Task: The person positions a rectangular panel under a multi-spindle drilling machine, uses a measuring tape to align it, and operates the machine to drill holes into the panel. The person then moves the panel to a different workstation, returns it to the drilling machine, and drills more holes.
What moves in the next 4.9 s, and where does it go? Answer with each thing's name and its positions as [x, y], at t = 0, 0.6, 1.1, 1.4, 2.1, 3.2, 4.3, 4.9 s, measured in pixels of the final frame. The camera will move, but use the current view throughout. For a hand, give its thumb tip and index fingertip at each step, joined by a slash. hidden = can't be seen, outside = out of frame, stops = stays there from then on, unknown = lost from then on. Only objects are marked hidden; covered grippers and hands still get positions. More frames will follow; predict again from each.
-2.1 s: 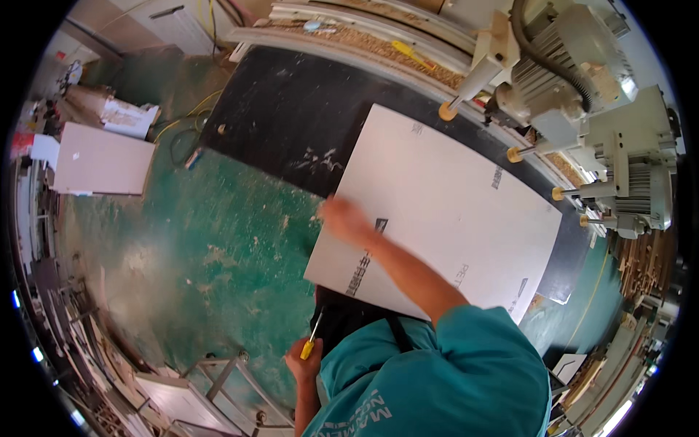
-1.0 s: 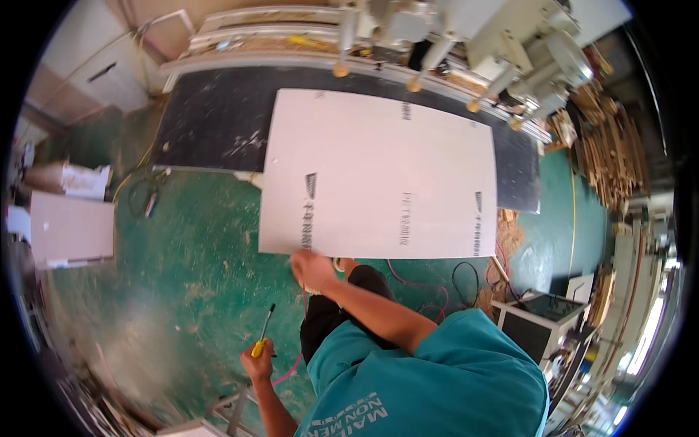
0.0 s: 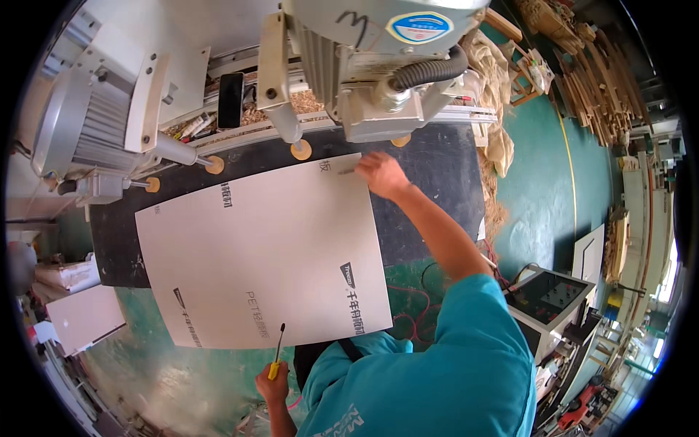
yellow air blow gun with pink hose: [273, 370] [281, 371] [275, 376] [269, 388] [240, 380] [191, 353] [130, 345] [126, 347]
small metal blade: [348, 172] [362, 235] [371, 294] [373, 297] [378, 304] [428, 311] hidden hidden
left hand: [284, 363]/[280, 370] [292, 361]/[288, 366] [287, 370]/[284, 372] [279, 384]/[275, 385] [251, 379]/[246, 379] [198, 354]/[195, 355] [138, 349]/[139, 348] [132, 349]/[133, 349]
right hand: [367, 171]/[365, 171] [378, 243]/[378, 241] [387, 298]/[386, 297] [407, 327]/[406, 326] [387, 317]/[387, 312] [420, 315]/[420, 313] [171, 339]/[172, 336] [166, 341]/[168, 341]

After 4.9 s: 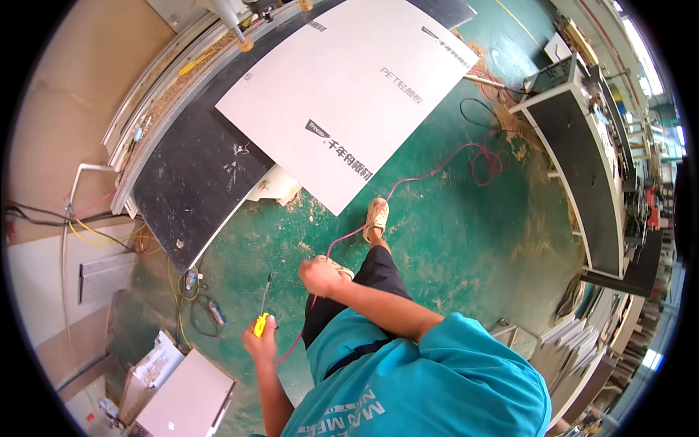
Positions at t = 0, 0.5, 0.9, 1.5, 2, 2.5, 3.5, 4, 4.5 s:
large rectangular beige panel: [349, 93] [349, 93] [349, 93] [349, 93] [346, 84] [360, 76] outside [360, 79] [357, 90]
yellow air blow gun with pink hose: [260, 324] [270, 317] [293, 324] [255, 231] [451, 101] [535, 39] [502, 64] [483, 98] [482, 84]
left hand: [271, 316]/[270, 323] [285, 308]/[289, 316] [294, 312]/[302, 317] [261, 225]/[262, 218] [379, 119]/[356, 100] [403, 121]/[410, 92] outside outside/[323, 5] [343, 27]/[331, 22]
right hand: [309, 273]/[311, 272] [318, 275]/[316, 272] [307, 33]/[304, 32] [223, 4]/outside [455, 103]/[449, 105] [532, 51]/[526, 48] [493, 63]/[491, 64] [475, 89]/[467, 90] [475, 82]/[475, 87]

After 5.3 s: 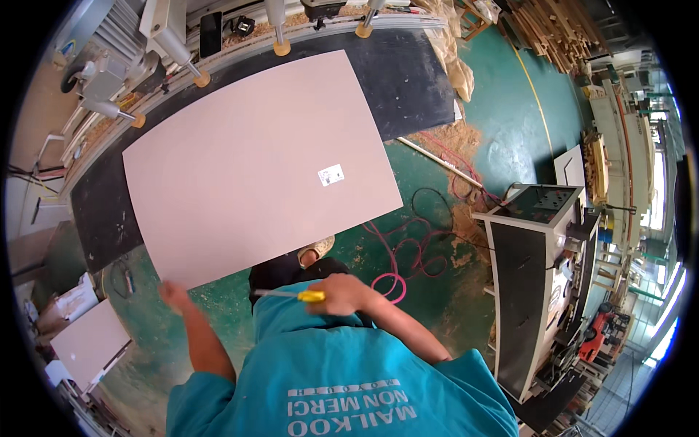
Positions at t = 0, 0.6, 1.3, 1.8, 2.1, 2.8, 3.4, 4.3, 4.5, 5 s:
large rectangular beige panel: [257, 169] [257, 171] [275, 150] [277, 140] stops
yellow air blow gun with pink hose: [312, 296] [429, 230] [422, 179] [427, 187] [323, 214] [240, 220] [192, 258] [228, 345] [234, 357] [255, 353]
left hand: [171, 276]/[164, 275] [168, 296]/[176, 297] [207, 262]/[211, 260] [213, 247]/[213, 245] [218, 245]/[218, 244] [254, 218]/[251, 207] [197, 250]/[197, 249] [222, 331]/[228, 328] [224, 344]/[230, 338] [245, 342]/[249, 336]
right hand: [313, 304]/[321, 294] [425, 224]/[419, 228] [406, 172]/[406, 175] [412, 191]/[415, 192] [320, 225]/[328, 219] [234, 207]/[233, 170] unknown

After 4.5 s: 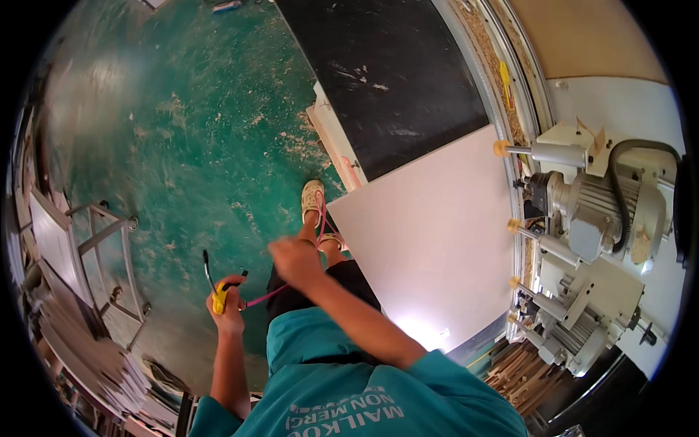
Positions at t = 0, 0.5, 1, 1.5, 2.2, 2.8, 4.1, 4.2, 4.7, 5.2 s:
yellow air blow gun with pink hose: [220, 298] [235, 314] [284, 356] [337, 387] [306, 378] [243, 304] [372, 402] [361, 407] [357, 399] [357, 417]
small metal blade: hidden [321, 210] [389, 342] [476, 318] [461, 346] [446, 371] hidden hidden hidden hidden
left hand: [232, 283]/[237, 278] [245, 303]/[249, 297] [292, 348]/[297, 341] [345, 382]/[345, 376] [319, 374]/[317, 368] [252, 306]/[245, 310] [367, 265]/[400, 278] [368, 269]/[405, 282] [374, 298]/[412, 299] [392, 305]/[427, 298]
right hand: [288, 247]/[288, 246] [340, 211]/[335, 209] [401, 341]/[400, 339] [475, 326]/[474, 326] [375, 384]/[374, 383] [443, 376]/[444, 376] [371, 404]/[375, 395] [361, 411]/[368, 402] [353, 402]/[358, 401] [348, 418]/[354, 415]

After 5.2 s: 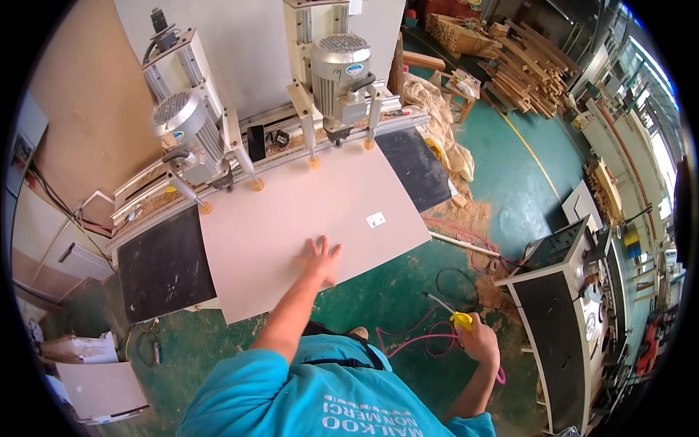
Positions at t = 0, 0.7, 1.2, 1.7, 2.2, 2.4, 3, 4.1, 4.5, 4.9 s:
large rectangular beige panel: [308, 227] [308, 227] [308, 227] [308, 227] [306, 244] [308, 244] [301, 234] [300, 277] [305, 275] [308, 274]
yellow air blow gun with pink hose: [461, 321] [516, 409] [454, 390] [456, 271] [313, 322] [450, 263] [515, 274] [487, 273] [423, 261] [400, 165]
left hand: [333, 278]/[337, 243] [362, 184]/[356, 147] [341, 237]/[336, 217] [200, 314]/[197, 317] [234, 315]/[240, 318] [255, 324]/[236, 314] [248, 286]/[263, 265] [276, 351]/[291, 338] [288, 351]/[293, 340] [270, 368]/[259, 370]
right hand: [455, 334]/[461, 323] [509, 412]/[517, 402] [448, 397]/[453, 387] [457, 282]/[469, 272] [316, 320]/[324, 303] [420, 270]/[425, 266] [496, 296]/[487, 289] [455, 294]/[459, 288] [418, 269]/[421, 253] [403, 170]/[404, 155]

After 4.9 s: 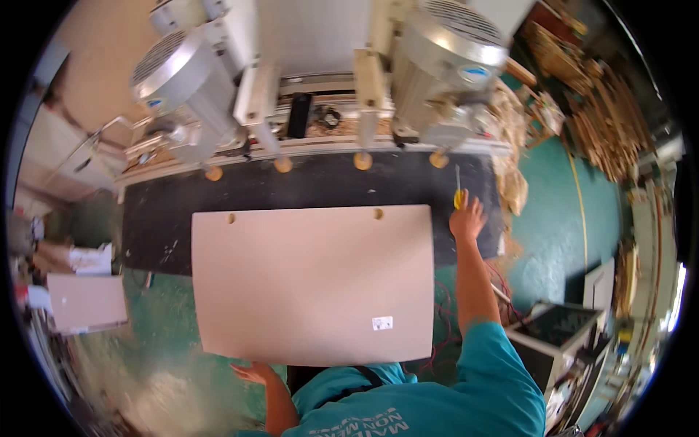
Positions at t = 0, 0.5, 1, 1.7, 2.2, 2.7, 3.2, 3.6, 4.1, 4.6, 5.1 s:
large rectangular beige panel: [315, 284] [312, 254] [178, 315] [115, 365] [94, 374] [84, 373] [86, 370] [77, 365] [67, 358] [59, 332] [65, 318]
left hand: [248, 354]/[237, 351] [261, 347]/[276, 342] [205, 380]/[213, 367] [164, 405]/[169, 397] [141, 410]/[145, 403] [123, 405]/[126, 398] [110, 398]/[110, 391] [89, 376]/[87, 368] [75, 356]/[75, 351] [59, 335]/[60, 334] [63, 320]/[64, 318]
right hand: [460, 207]/[468, 190] [442, 183]/[442, 180] [188, 185]/[195, 177] [64, 293]/[68, 286] [53, 332]/[56, 326] [50, 337]/[52, 332] [63, 352]/[62, 348] [62, 352]/[62, 351] [59, 357]/[58, 356] [61, 338]/[60, 335] [65, 325]/[64, 322]

